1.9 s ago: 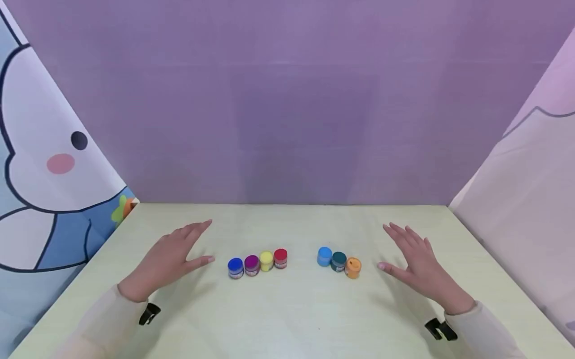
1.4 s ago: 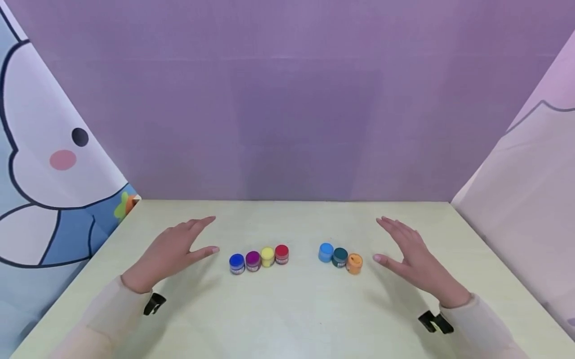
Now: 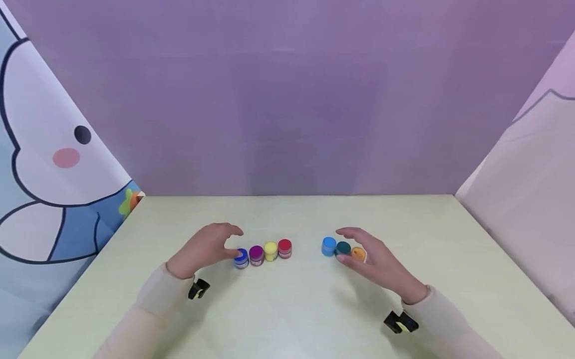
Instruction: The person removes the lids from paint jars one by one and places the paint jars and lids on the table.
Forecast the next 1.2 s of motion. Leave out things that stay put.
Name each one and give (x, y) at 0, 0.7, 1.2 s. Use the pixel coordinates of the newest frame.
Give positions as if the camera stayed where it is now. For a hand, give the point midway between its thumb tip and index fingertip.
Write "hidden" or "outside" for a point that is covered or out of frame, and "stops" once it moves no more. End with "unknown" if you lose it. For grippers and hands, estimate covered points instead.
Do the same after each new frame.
left hand: (239, 248) (244, 256) (243, 259)
right hand: (336, 246) (306, 252) (301, 251)

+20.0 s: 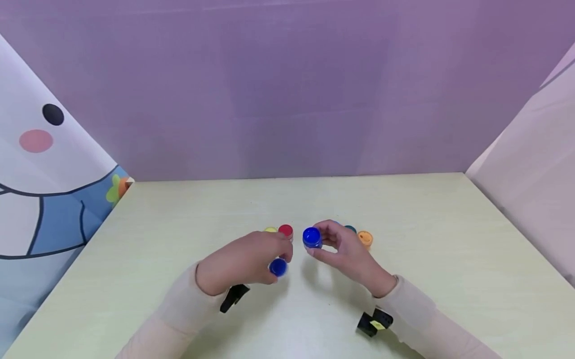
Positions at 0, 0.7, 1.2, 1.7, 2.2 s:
dark blue jar lid: (279, 267) (290, 295) (291, 302) stops
left hand: (279, 274) (286, 299) (287, 308) (287, 297) (288, 247)

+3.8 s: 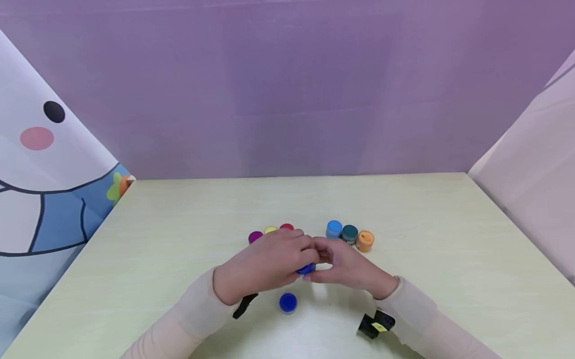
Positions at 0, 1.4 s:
dark blue paint jar: (306, 268) (236, 240)
left hand: (306, 270) (236, 246)

